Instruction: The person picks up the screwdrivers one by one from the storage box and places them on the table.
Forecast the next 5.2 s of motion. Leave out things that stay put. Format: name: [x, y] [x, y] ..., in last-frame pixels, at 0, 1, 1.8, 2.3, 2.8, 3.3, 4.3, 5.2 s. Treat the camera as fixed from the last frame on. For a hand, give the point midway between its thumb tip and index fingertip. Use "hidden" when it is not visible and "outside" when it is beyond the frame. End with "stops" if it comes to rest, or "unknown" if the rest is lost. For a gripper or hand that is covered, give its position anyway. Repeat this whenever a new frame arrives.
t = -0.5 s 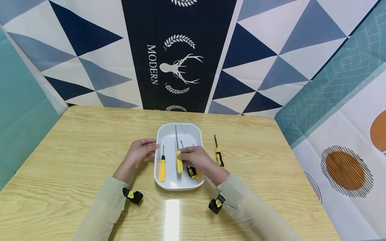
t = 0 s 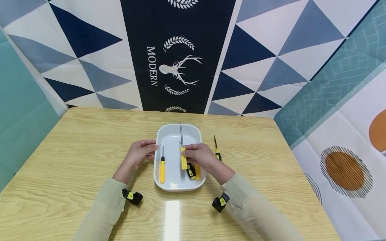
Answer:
long screwdriver with ribbed yellow handle: [183, 152] [193, 148] [205, 145] [211, 145] [219, 147] [224, 148] [229, 152] [228, 154]
right hand: [188, 151] [198, 147] [210, 142] [218, 143] [225, 145] [230, 146] [235, 150] [234, 152]

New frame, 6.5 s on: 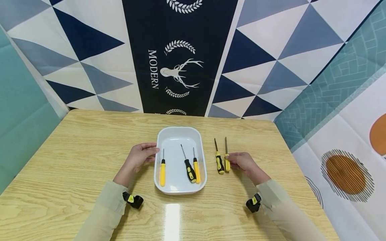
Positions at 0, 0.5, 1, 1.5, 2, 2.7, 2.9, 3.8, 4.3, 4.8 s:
long screwdriver with ribbed yellow handle: [227, 158] [228, 158] [229, 161] [227, 160] [229, 161] [234, 164] stops
right hand: [233, 156] [232, 157] [233, 158] [233, 159] [235, 157] [238, 148] [237, 147] [234, 145] [232, 147] [230, 146]

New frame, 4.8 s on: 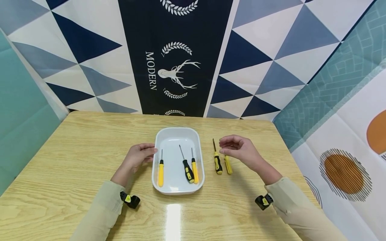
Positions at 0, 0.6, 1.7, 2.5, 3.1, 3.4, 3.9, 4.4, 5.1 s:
right hand: [227, 145] [221, 145] [211, 146] [205, 146] [201, 146] [200, 147] [196, 149] [191, 151] [185, 155]

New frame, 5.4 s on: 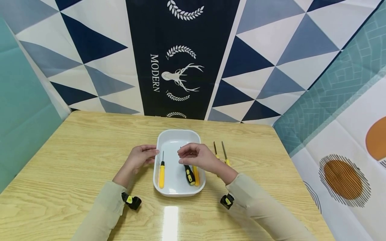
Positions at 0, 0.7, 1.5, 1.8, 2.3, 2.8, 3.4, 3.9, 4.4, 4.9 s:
right hand: [185, 157] [182, 158] [178, 160] [177, 161] [174, 162] [171, 164] stops

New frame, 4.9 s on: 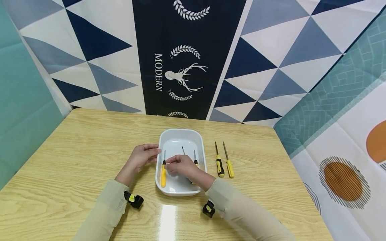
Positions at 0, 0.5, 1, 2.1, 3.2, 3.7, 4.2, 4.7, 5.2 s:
right hand: [171, 165] [172, 167] [171, 169] [169, 172] [170, 174] [171, 175] [172, 175] [171, 173] [169, 171]

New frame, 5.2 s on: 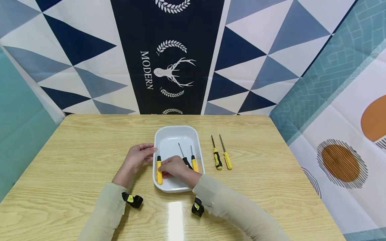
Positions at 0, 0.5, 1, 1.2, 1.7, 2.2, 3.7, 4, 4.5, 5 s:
small orange-yellow screwdriver with black collar: [159, 166] [159, 165] [159, 165] [160, 165] [162, 162] [163, 162] [170, 154] [173, 156] [174, 154] [178, 151]
right hand: [165, 169] [164, 167] [164, 168] [164, 167] [167, 164] [168, 163] [175, 156] [177, 156] [179, 155] [182, 152]

